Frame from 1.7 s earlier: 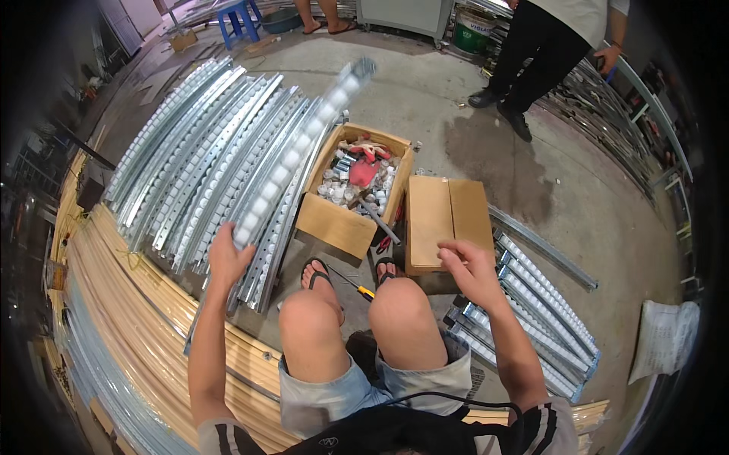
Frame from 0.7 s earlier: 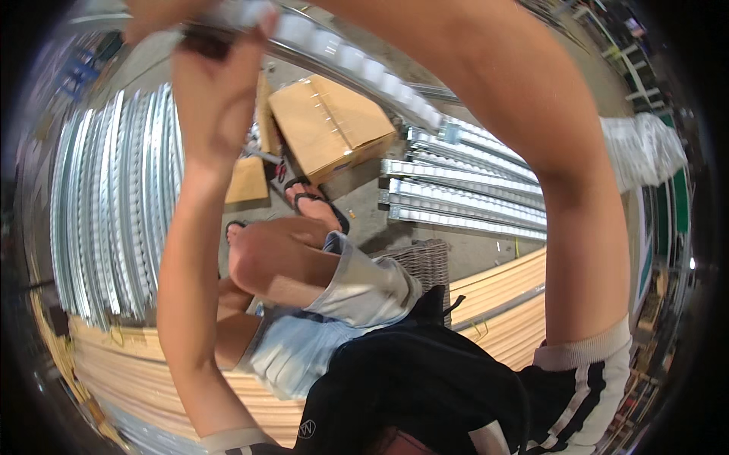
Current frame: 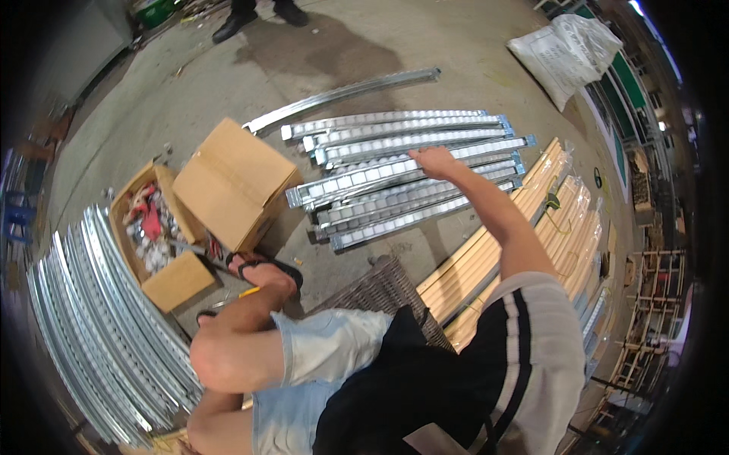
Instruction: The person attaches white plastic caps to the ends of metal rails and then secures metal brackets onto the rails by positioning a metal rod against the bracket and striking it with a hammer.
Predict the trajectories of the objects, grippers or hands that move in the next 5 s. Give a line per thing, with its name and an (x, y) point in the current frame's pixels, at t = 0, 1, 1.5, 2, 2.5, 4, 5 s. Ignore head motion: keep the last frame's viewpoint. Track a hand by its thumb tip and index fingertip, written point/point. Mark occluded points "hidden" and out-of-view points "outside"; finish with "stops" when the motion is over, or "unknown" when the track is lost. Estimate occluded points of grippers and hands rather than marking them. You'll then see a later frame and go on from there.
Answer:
metal roller rail with end brackets: (415, 166) (414, 174) (414, 180) (418, 185) (400, 189) hidden hidden
cardboard box of metal brackets: (236, 184) (236, 184) (236, 184) (236, 184) (236, 184) (218, 187) (206, 201)
left hand: (177, 423)/(185, 420) (221, 341)/(226, 348) (222, 364)/(227, 369) (214, 404)/(216, 407) (208, 426)/(202, 428) (197, 327)/(192, 325) (191, 274)/(173, 256)
right hand: (427, 166)/(412, 154) (421, 176)/(417, 166) (433, 181)/(424, 164) (426, 201)/(422, 173) (426, 218)/(410, 188) (226, 173)/(227, 172) (206, 260)/(199, 235)

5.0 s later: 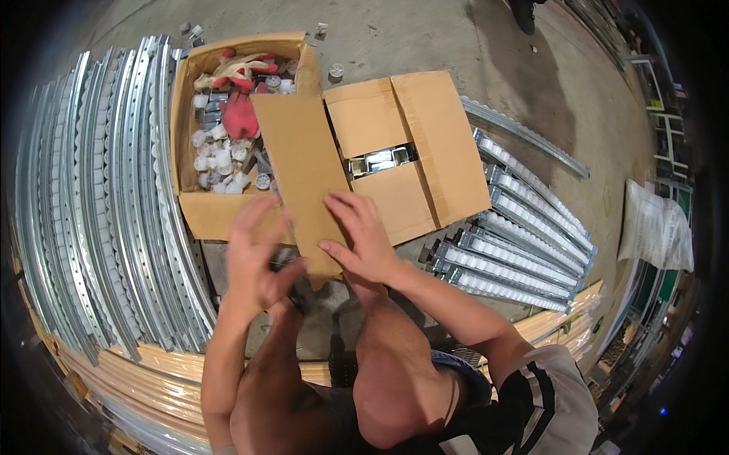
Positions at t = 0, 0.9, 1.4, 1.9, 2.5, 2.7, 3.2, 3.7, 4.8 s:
cardboard box of metal brackets: (382, 165) (391, 175) (395, 178) (394, 181) (398, 180) (400, 179) (406, 174) (401, 172) (401, 172)
yellow-handled screwdriver: (310, 270) (310, 270) (310, 270) (310, 270) (310, 270) (310, 270) (310, 270) (310, 270) (282, 255)
left hand: (298, 251)/(282, 212) (319, 246)/(316, 214) (319, 247)/(317, 215) (322, 244)/(318, 212) (323, 243)/(318, 209) (324, 244)/(318, 210) (327, 245)/(322, 211) (233, 240)/(234, 235) (282, 272)/(296, 248)
right hand: (328, 239)/(334, 197) (432, 233)/(443, 217) (435, 301)/(433, 290) (431, 297)/(432, 283) (420, 180)/(419, 167) (442, 162)/(442, 156) (467, 138)/(458, 130) (374, 213)/(374, 206) (325, 290)/(319, 258)

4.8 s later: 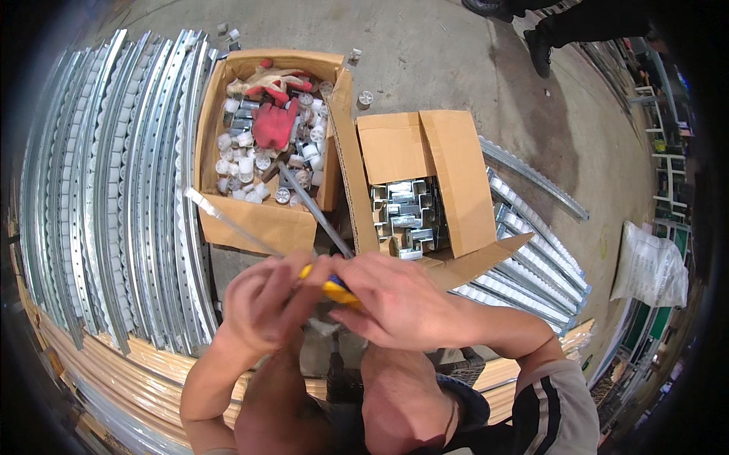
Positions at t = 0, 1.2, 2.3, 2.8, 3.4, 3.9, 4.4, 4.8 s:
yellow-handled screwdriver: (298, 268) (428, 170) (425, 133) (408, 121) (405, 134) (412, 130) (415, 157) (423, 141)
left hand: (304, 285)/(324, 262) (356, 262)/(360, 251) (361, 261)/(366, 249) (372, 271)/(370, 255) (394, 281)/(386, 275) (399, 272)/(388, 270) (379, 267)/(371, 268) (369, 267)/(365, 268)
right hand: (347, 304)/(345, 274) (403, 200)/(421, 196) (422, 156)/(437, 147) (403, 147)/(416, 136) (406, 157)/(416, 146) (410, 154)/(424, 152) (413, 169)/(427, 170) (424, 151)/(437, 154)

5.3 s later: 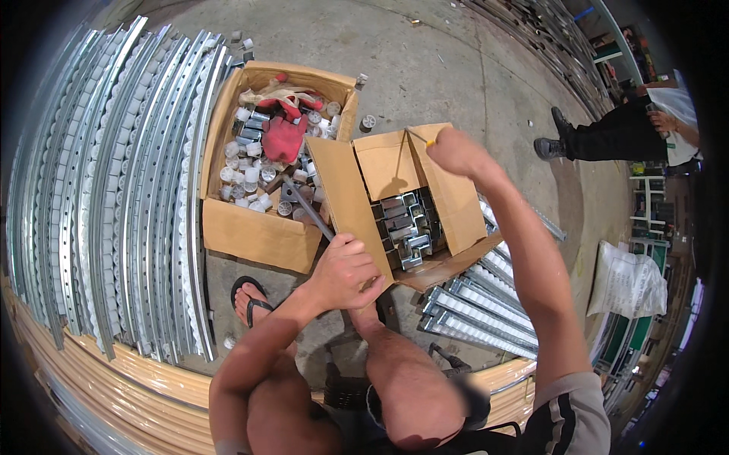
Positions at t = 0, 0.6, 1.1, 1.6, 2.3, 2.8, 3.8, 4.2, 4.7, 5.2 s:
yellow-handled screwdriver: (426, 142) (409, 135) (410, 129) (409, 134) (403, 133) (398, 130) (420, 171) (444, 180) (440, 181) (412, 150)
left hand: (377, 276)/(372, 278) (371, 278)/(366, 280) (373, 277)/(368, 279) (390, 285)/(377, 281) (426, 280)/(407, 277) (390, 164)/(375, 151) (387, 147)/(376, 135) (395, 135)/(396, 127) (400, 135)/(398, 131) (397, 137)/(392, 132)
right hand: (434, 148)/(440, 153) (413, 144)/(419, 147) (401, 133)/(403, 145) (405, 142)/(408, 148) (404, 143)/(407, 152) (401, 140)/(406, 148) (420, 175)/(423, 184) (443, 186)/(452, 191) (440, 187)/(447, 190) (416, 156)/(423, 157)

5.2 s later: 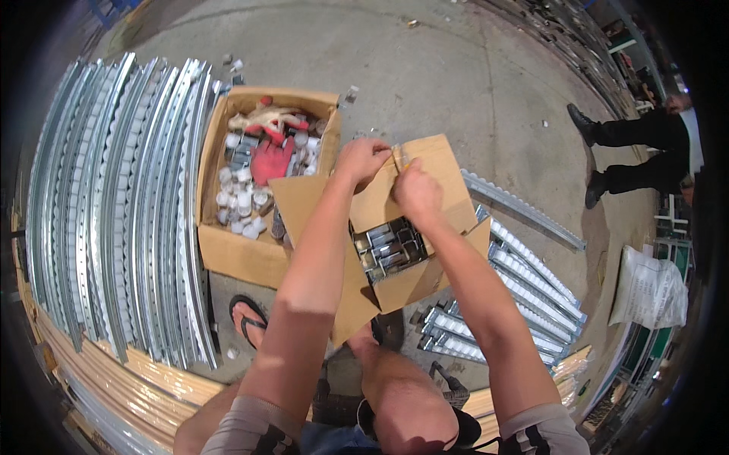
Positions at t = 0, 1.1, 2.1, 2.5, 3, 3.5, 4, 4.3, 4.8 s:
cardboard box of metal brackets: (393, 230) (386, 241) (415, 247) (399, 238) (411, 232) (399, 223) stops
yellow-handled screwdriver: (402, 168) (448, 208) (507, 260) (493, 218) (476, 219) (472, 218) (464, 225) (469, 233) (468, 220)
left hand: (387, 155)/(383, 149) (363, 136)/(355, 137) (491, 229)/(502, 207) (443, 219)/(442, 184) (380, 177)/(382, 166) (382, 148)/(368, 112) (381, 155)/(371, 126) (384, 162)/(371, 147) (380, 161)/(364, 155)
right hand: (406, 175)/(415, 175) (445, 218)/(454, 222) (493, 254)/(498, 247) (483, 213)/(486, 212) (465, 221)/(476, 216) (464, 222)/(472, 216) (460, 231)/(464, 225) (462, 236)/(465, 229) (461, 222)/(465, 215)

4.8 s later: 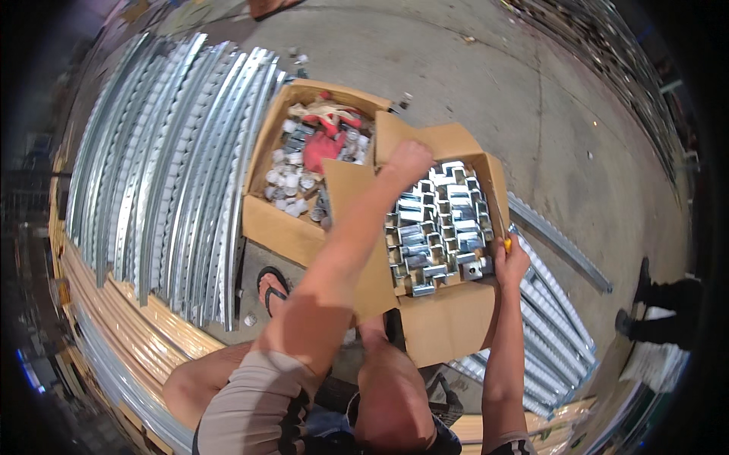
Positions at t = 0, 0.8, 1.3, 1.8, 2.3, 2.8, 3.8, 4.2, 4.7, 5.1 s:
yellow-handled screwdriver: (506, 239) (465, 244) (453, 260) (443, 286) (350, 259) (319, 228) (316, 266) (321, 258) (345, 183) (340, 229)
metal rail with white rollers: hidden (247, 201) (245, 207) (225, 268) (263, 291) (244, 292) (251, 293) stops
left hand: (432, 167)/(419, 159) (246, 277)/(228, 267) (247, 267)/(227, 254) (218, 343)/(201, 335) (229, 360)/(215, 353) (254, 317)/(231, 298) (298, 246)/(281, 242) (298, 244)/(281, 239) (300, 237)/(279, 235) (271, 286)/(271, 292)
right hand: (499, 240)/(504, 234) (458, 244)/(462, 237) (436, 258)/(442, 250) (415, 280)/(418, 271) (347, 280)/(356, 263) (329, 232)/(332, 226) (316, 283)/(323, 261) (320, 270)/(329, 252) (329, 210)/(334, 197) (336, 239)/(340, 227)

